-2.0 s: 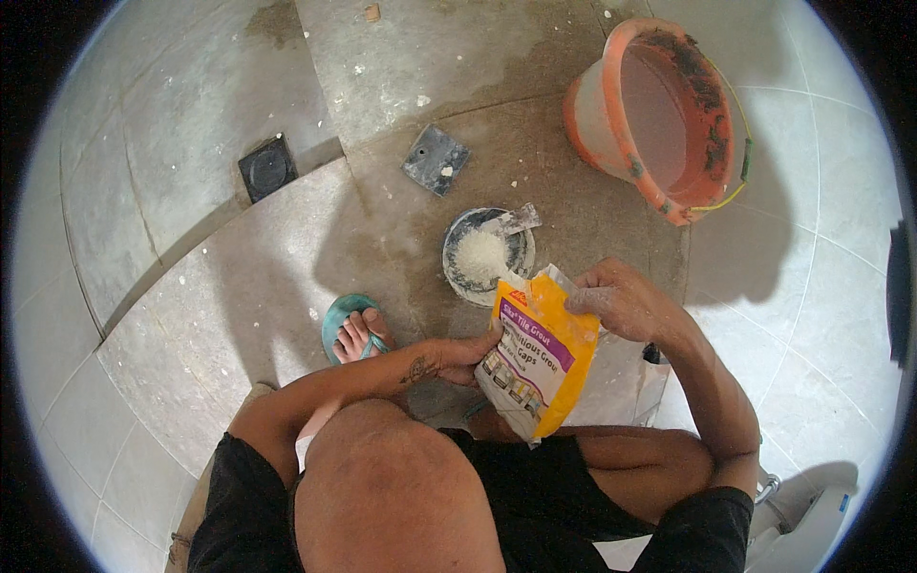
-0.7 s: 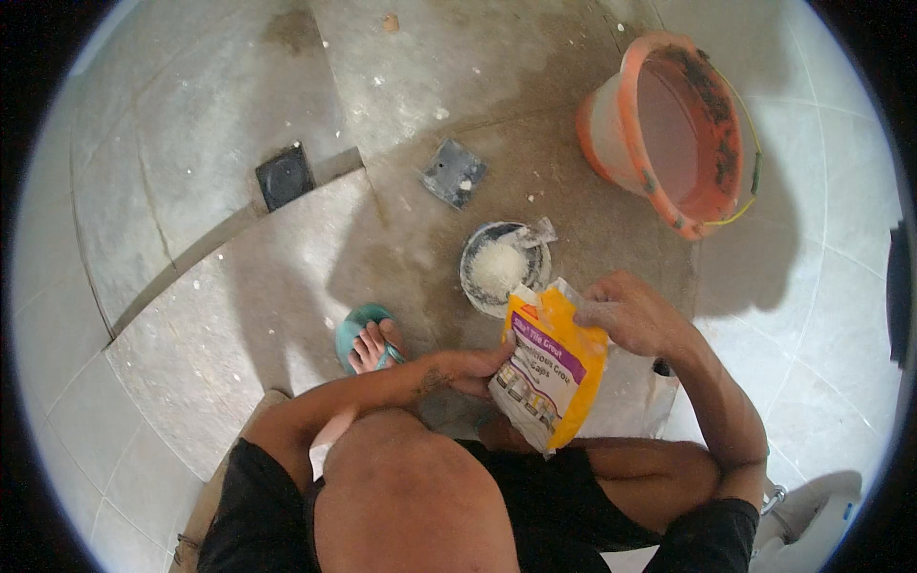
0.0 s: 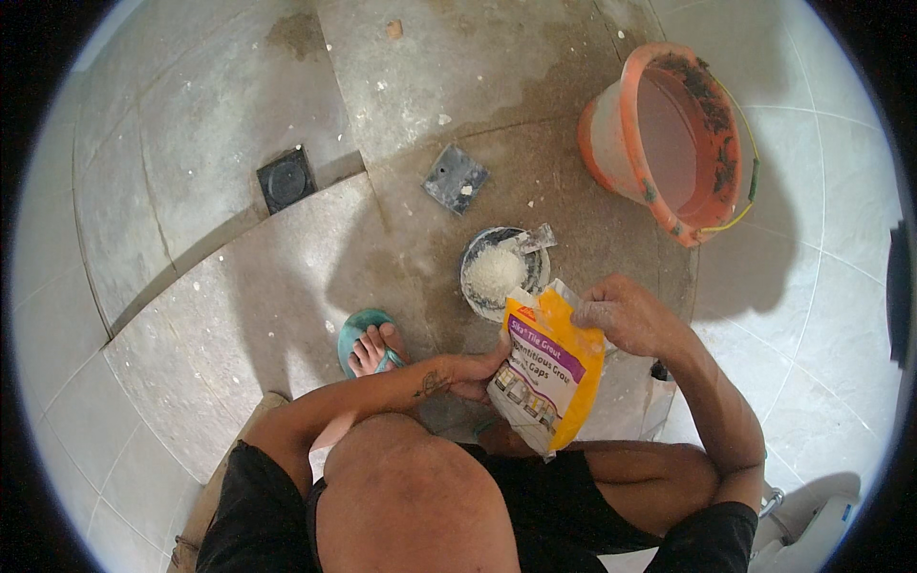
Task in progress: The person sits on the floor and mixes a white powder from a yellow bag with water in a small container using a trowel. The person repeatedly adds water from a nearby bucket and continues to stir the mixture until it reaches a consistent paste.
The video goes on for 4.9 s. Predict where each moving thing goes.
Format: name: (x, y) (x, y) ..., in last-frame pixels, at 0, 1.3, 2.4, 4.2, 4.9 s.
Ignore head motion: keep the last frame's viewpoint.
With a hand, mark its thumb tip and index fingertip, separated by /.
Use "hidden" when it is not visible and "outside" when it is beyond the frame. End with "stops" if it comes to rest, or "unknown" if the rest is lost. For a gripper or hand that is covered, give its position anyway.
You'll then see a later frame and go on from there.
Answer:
right hand: (576, 322)/(595, 333) (571, 317)/(587, 325) (566, 316)/(586, 327) (566, 312)/(580, 322) (616, 400)/(628, 400)

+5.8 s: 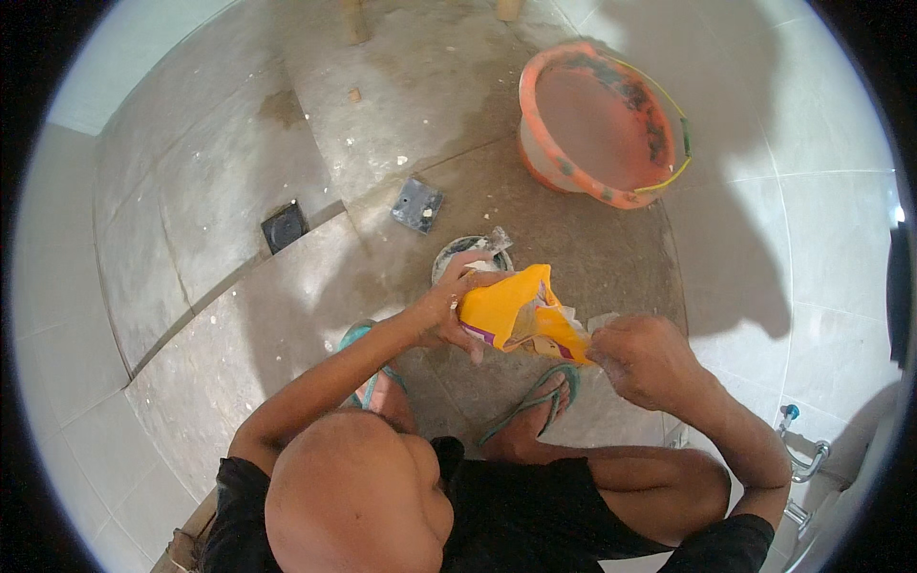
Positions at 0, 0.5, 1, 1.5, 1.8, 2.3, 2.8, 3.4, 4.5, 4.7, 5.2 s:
yellow grout powder bag: (524, 315) (633, 307) (644, 300) stops
small round mixing container: (470, 264) (470, 264) (470, 264) (470, 264) (470, 264) (470, 264) (473, 280) (492, 273) (492, 276) (494, 270) (486, 231)
small metal trowel: (496, 241) (496, 241) (475, 243) (458, 268) (452, 287) (463, 275) (486, 279) (496, 277) (498, 273) (495, 282) (502, 231)
left hand: (476, 368)/(505, 265) (489, 243)/(501, 216) (477, 249)/(481, 238) (451, 272)/(456, 266) (446, 292)/(452, 287) (458, 275)/(468, 260) (452, 303)/(438, 277) (460, 276)/(464, 239) (463, 278)/(467, 242) (463, 276)/(464, 239) (458, 240)/(453, 208)
right hand: (601, 358)/(613, 356) (676, 330)/(682, 331) (686, 323)/(691, 324) (691, 301)/(712, 274) (662, 304)/(675, 269) (489, 291)/(487, 265) (502, 283)/(491, 276) (516, 285)/(503, 274) (515, 280)/(507, 269) (509, 296)/(499, 280) (517, 244)/(513, 227)

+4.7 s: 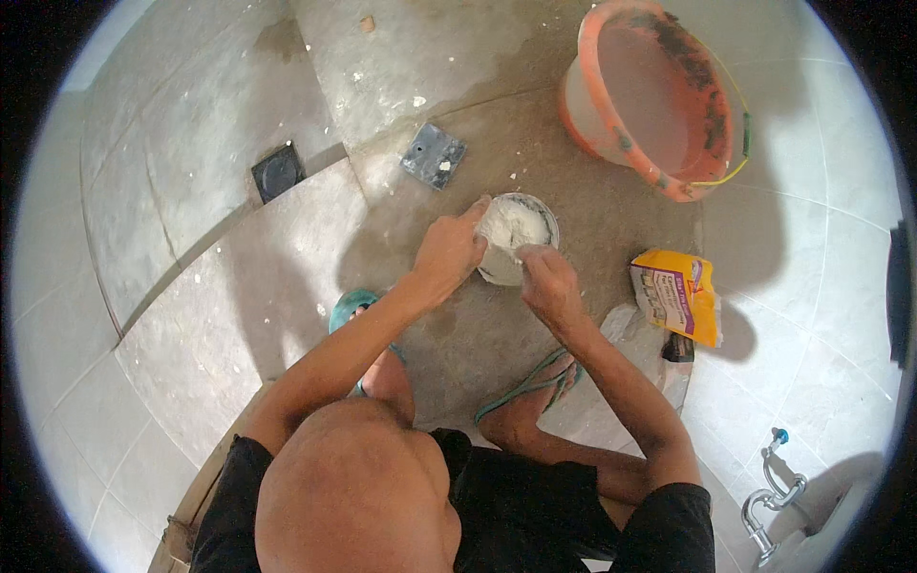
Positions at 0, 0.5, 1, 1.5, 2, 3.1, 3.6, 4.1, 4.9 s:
small round mixing container: (514, 238) (511, 193) (514, 195) (513, 194) (510, 205) (503, 222) (507, 195) (587, 152) (644, 106)
small metal trowel: (514, 252) (529, 195) (522, 195) (537, 187) (541, 166) (540, 171) (546, 133) (641, 82) (681, 58)
left hand: (479, 241)/(484, 199) (478, 201)/(475, 162) (469, 190)/(455, 168) (491, 202)/(464, 220) (475, 212)/(460, 213) (459, 218)/(453, 185) (453, 198)/(463, 147) (526, 141)/(540, 81) (624, 92)/(605, 53)
right hand: (528, 270)/(520, 251) (544, 212)/(543, 192) (534, 212)/(527, 196) (544, 197)/(544, 185) (544, 166)/(552, 148) (548, 173)/(558, 149) (649, 139)/(650, 131) (645, 136)/(643, 133) (724, 91)/(709, 85)

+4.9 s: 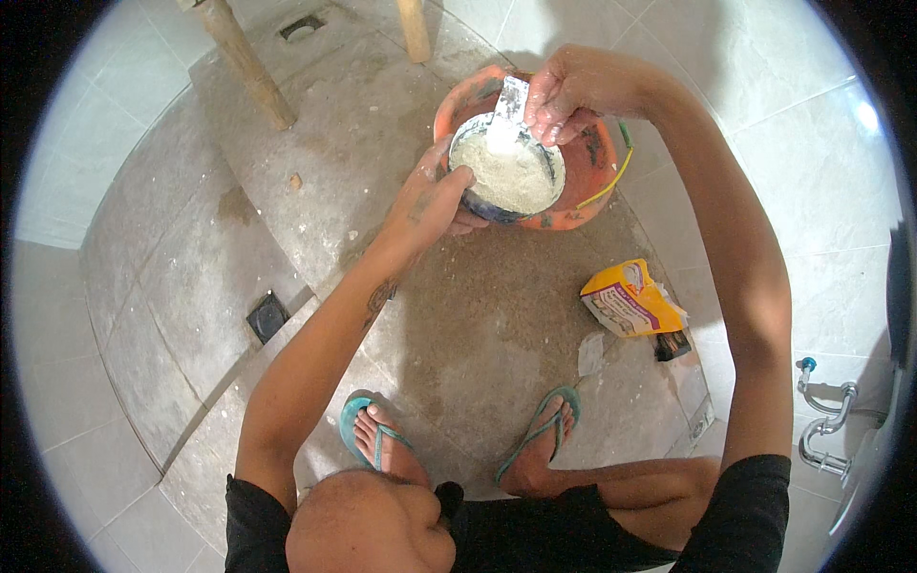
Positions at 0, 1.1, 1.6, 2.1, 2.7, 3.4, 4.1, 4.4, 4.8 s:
small metal trowel: (509, 113) (509, 104) (516, 104) (504, 100) (513, 106) (502, 87) (510, 100) (520, 110) (516, 107)
right hand: (543, 122)/(534, 123) (594, 132)/(588, 132) (553, 114)/(544, 112) (531, 164)/(528, 165) (576, 116)/(572, 116) (567, 150)/(571, 148) (600, 141)/(599, 140) (580, 121)/(574, 119) (575, 115)/(554, 104)

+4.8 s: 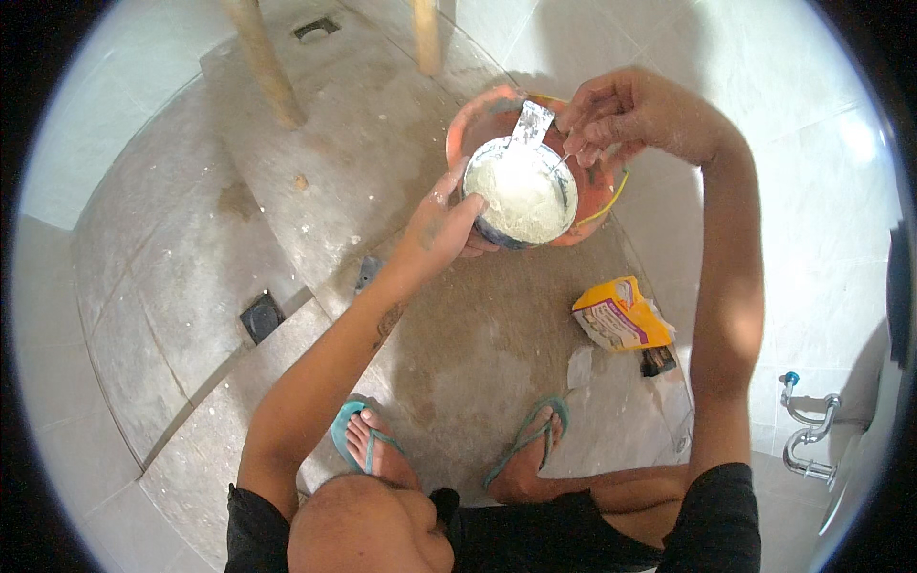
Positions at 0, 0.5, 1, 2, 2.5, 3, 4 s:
small round mixing container: (520, 192) (491, 186) (515, 190) (503, 191) (505, 190) (503, 200) (444, 344)
small metal trowel: (530, 129) (495, 125) (523, 133) (510, 130) (512, 132) (512, 133) (464, 311)
left hand: (479, 199)/(474, 162) (454, 196)/(441, 161) (478, 198)/(473, 164) (465, 203)/(455, 170) (470, 200)/(464, 165) (459, 210)/(458, 172) (412, 347)/(413, 314)
right hand: (590, 142)/(571, 130) (523, 201)/(523, 198) (598, 141)/(596, 141) (555, 194)/(556, 189) (592, 133)/(589, 127) (564, 154)/(551, 139) (468, 315)/(473, 273)

